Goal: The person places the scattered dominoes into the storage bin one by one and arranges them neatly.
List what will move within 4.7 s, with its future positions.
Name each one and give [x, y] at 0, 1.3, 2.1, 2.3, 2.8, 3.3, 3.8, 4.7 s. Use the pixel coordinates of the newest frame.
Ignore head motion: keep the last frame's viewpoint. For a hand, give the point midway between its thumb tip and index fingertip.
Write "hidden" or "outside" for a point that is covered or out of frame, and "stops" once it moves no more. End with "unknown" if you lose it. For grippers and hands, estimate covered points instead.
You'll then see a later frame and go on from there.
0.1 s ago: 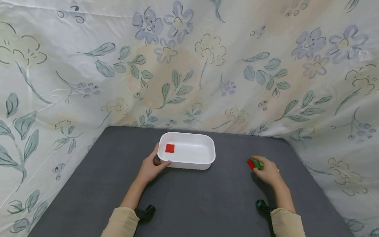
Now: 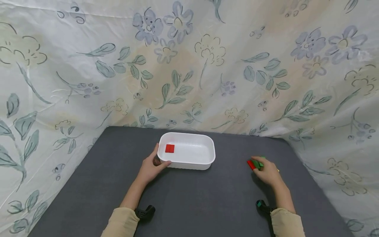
red domino: [251, 165] [249, 165] [249, 165] [249, 165] [250, 161] [253, 155] [247, 152] [222, 147]
right hand: [255, 164] [255, 165] [251, 166] [251, 166] [253, 162] [255, 156] [250, 154] [224, 148]

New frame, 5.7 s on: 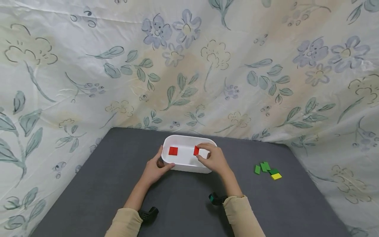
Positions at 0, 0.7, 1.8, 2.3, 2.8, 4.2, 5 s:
red domino: [196, 151] [189, 151] [182, 151] [181, 154] stops
right hand: [198, 152] [191, 151] [184, 151] [182, 154] [181, 154] [181, 149] [211, 158]

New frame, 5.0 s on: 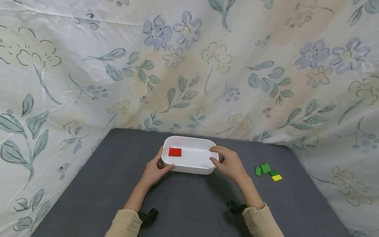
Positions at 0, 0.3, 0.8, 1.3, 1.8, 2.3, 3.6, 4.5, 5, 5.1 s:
right hand: [212, 156] [228, 161] [249, 161] [260, 160] [266, 163] [264, 170] [262, 173] [261, 172] [261, 169] [260, 168]

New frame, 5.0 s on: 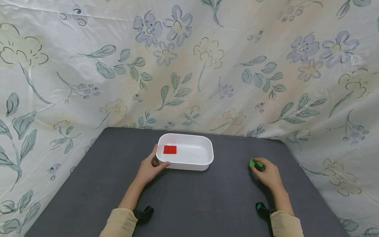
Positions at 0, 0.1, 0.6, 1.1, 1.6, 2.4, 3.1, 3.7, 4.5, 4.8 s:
green domino: [252, 163] [252, 162] [255, 158] [252, 157] [246, 155] [226, 150] [210, 149] [201, 146] [193, 149] [190, 148]
right hand: [255, 164] [254, 163] [256, 159] [254, 158] [246, 156] [228, 151] [211, 150] [201, 147] [194, 149] [191, 149]

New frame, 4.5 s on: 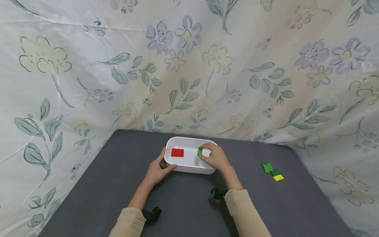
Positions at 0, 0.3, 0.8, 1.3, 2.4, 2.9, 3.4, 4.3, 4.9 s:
green domino: [200, 152] [196, 152] [190, 152] [188, 153] [186, 153] stops
right hand: [200, 152] [197, 152] [191, 153] [189, 154] [186, 155] [186, 155] [186, 154] [224, 152] [259, 165]

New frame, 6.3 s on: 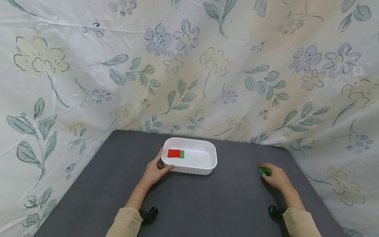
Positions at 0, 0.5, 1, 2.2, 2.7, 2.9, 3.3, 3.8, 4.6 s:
green domino: [262, 170] [261, 170] [260, 170] [253, 164] [244, 160] [241, 158] [231, 155] [223, 153] [209, 151]
right hand: [263, 171] [263, 171] [263, 171] [255, 165] [247, 160] [243, 159] [233, 156] [225, 154] [211, 152]

